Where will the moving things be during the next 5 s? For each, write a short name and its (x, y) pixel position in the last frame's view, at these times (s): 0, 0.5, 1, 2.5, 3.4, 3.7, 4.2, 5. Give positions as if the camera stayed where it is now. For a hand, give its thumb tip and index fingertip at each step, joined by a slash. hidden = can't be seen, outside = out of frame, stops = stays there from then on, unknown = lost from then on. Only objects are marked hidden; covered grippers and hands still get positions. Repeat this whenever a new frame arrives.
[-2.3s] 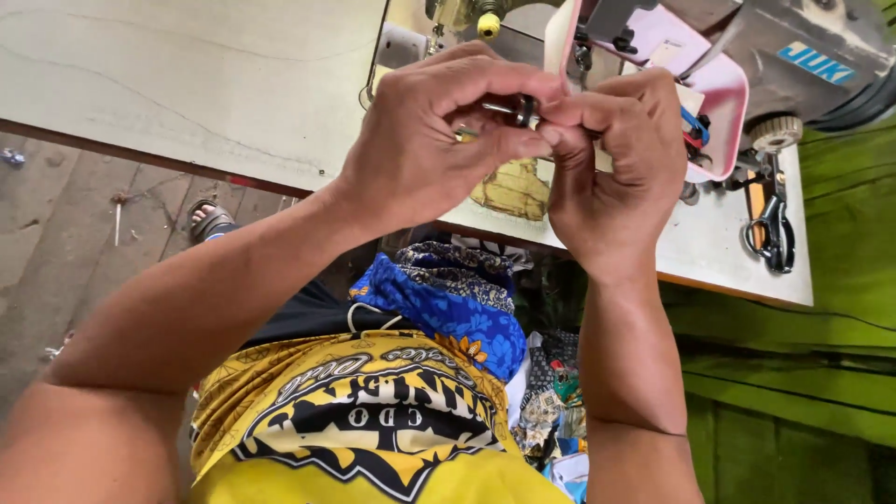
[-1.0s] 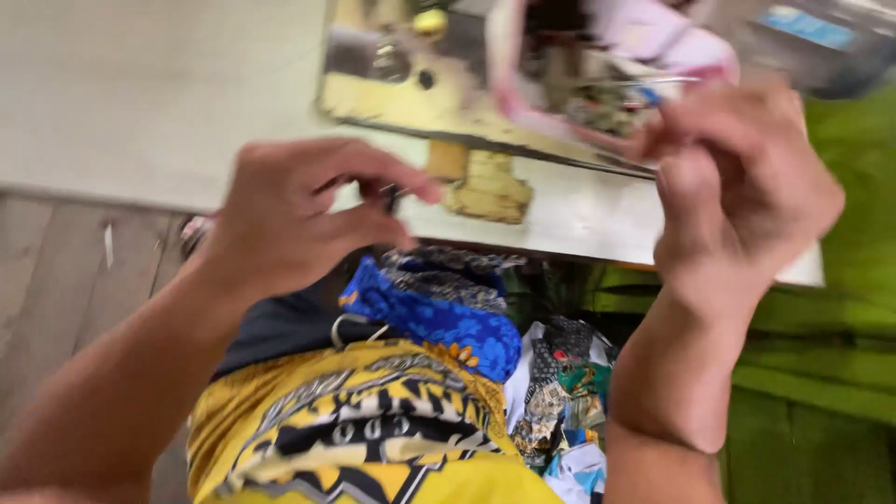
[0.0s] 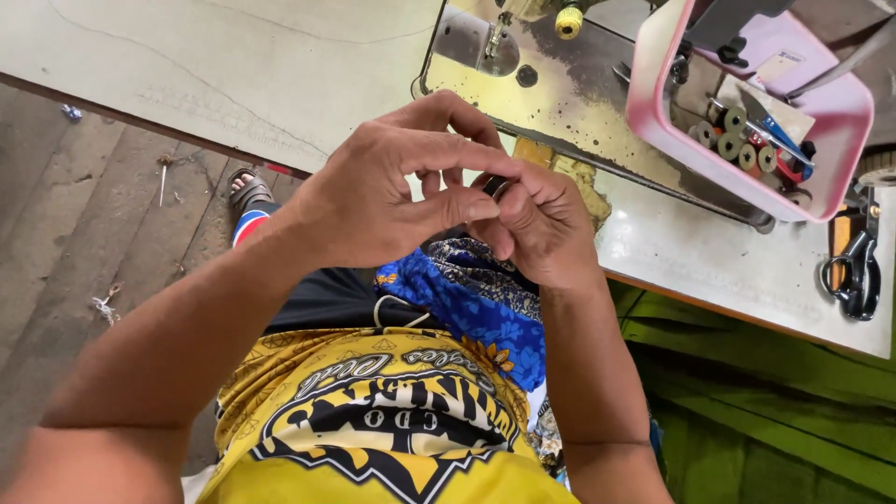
metal bobbin with black thread: (496, 188) (498, 162) (498, 146) (499, 184) (473, 163) (464, 152) (468, 167) (462, 152)
left hand: (489, 202)/(521, 162) (502, 176)/(504, 144) (508, 164)/(509, 121) (496, 207)/(505, 158) (482, 175)/(482, 150) (478, 170)/(470, 140) (476, 180)/(475, 153) (469, 165)/(461, 131)
right hand: (513, 202)/(475, 159) (512, 178)/(480, 183) (519, 211)/(502, 212) (505, 162)/(488, 164) (503, 165)/(497, 187) (483, 196)/(469, 213) (494, 169)/(491, 193) (479, 189)/(476, 207)

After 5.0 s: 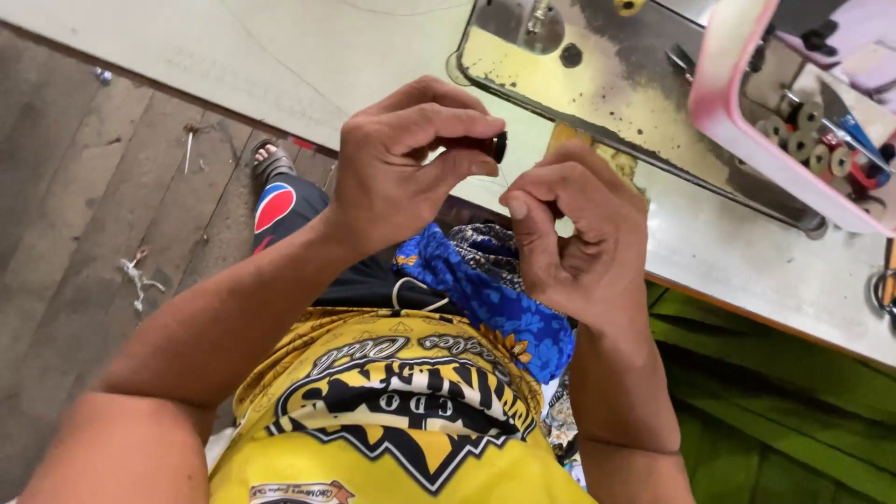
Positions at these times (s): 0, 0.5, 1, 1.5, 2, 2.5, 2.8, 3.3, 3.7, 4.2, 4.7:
metal bobbin with black thread: (497, 146) (475, 100) (525, 220) (506, 182) (512, 193) (493, 203) (483, 197) (480, 173) (473, 161) (477, 162) (484, 181)
left hand: (502, 160)/(498, 123) (458, 115)/(471, 74) (526, 234)/(529, 196) (518, 196)/(512, 162) (520, 201)/(515, 169) (496, 214)/(488, 181) (493, 209)/(485, 178) (490, 187)/(482, 154) (484, 170)/(481, 145) (489, 172)/(484, 145) (489, 183)/(489, 157)
right hand: (514, 187)/(508, 206) (483, 208)/(479, 224) (585, 120)/(583, 162) (543, 151)/(536, 177) (534, 139)/(528, 166) (499, 162)/(501, 188) (506, 142)/(504, 170) (498, 135)/(498, 162) (518, 160)/(512, 189) (507, 132)/(511, 166) (502, 124)/(503, 155)

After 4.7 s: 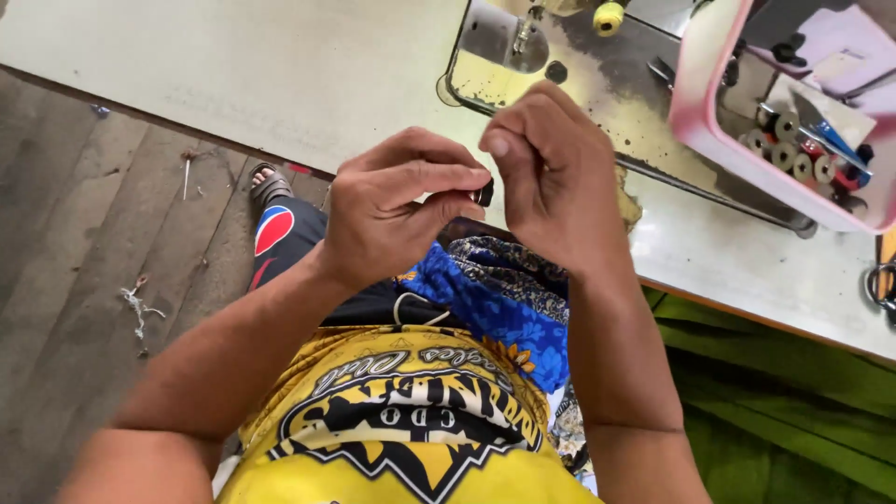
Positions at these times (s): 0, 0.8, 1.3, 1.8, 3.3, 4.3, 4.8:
metal bobbin with black thread: (482, 192) (451, 154) (470, 185) (477, 103) (411, 188) (376, 143) (404, 150)
red-handled thread snips: (666, 76) (666, 76) (666, 76) (666, 76) (624, 133) (457, 180) (482, 179)
left hand: (487, 193)/(485, 169) (465, 166)/(456, 137) (477, 199)/(471, 165) (477, 126)/(467, 81) (400, 207)/(406, 187) (364, 156)/(361, 128) (390, 163)/(390, 137)
right hand: (496, 135)/(499, 165) (470, 190)/(474, 216) (484, 113)/(476, 131) (485, 134)/(487, 89) (632, 140)/(614, 109) (460, 158)/(458, 203) (481, 155)/(471, 190)

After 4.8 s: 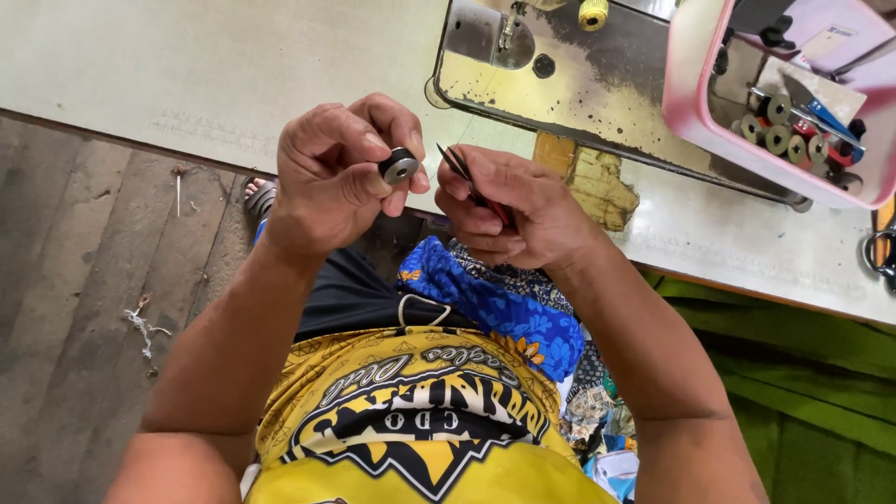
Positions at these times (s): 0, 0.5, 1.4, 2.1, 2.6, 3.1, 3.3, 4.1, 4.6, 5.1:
metal bobbin with black thread: (398, 167) (402, 182) (655, 237) (744, 267) (726, 239) (654, 215) (590, 210) (521, 193) hidden hidden
red-handled thread snips: (477, 189) (569, 164) hidden hidden hidden hidden (722, 163) stops
metal bobbin case: hidden hidden (714, 66) hidden hidden (586, 184) (559, 193) (519, 193) (524, 213) (483, 198)
left hand: (384, 181)/(382, 156) (393, 195)/(395, 171) (641, 245)/(626, 211) (710, 73)/(694, 67) (678, 49)/(683, 72) (605, 213)/(602, 170) (571, 227)/(569, 177) (515, 200)/(535, 169) (535, 231)/(513, 211) (495, 205)/(496, 174)
right hand: (474, 165)/(467, 199) (550, 173)/(556, 165) (657, 241)/(659, 213) (750, 283)/(725, 257) (730, 250)/(696, 217) (662, 229)/(621, 214) (606, 222)/(566, 205) (559, 197)/(551, 210) (538, 212)/(538, 203) (519, 247)/(511, 257)

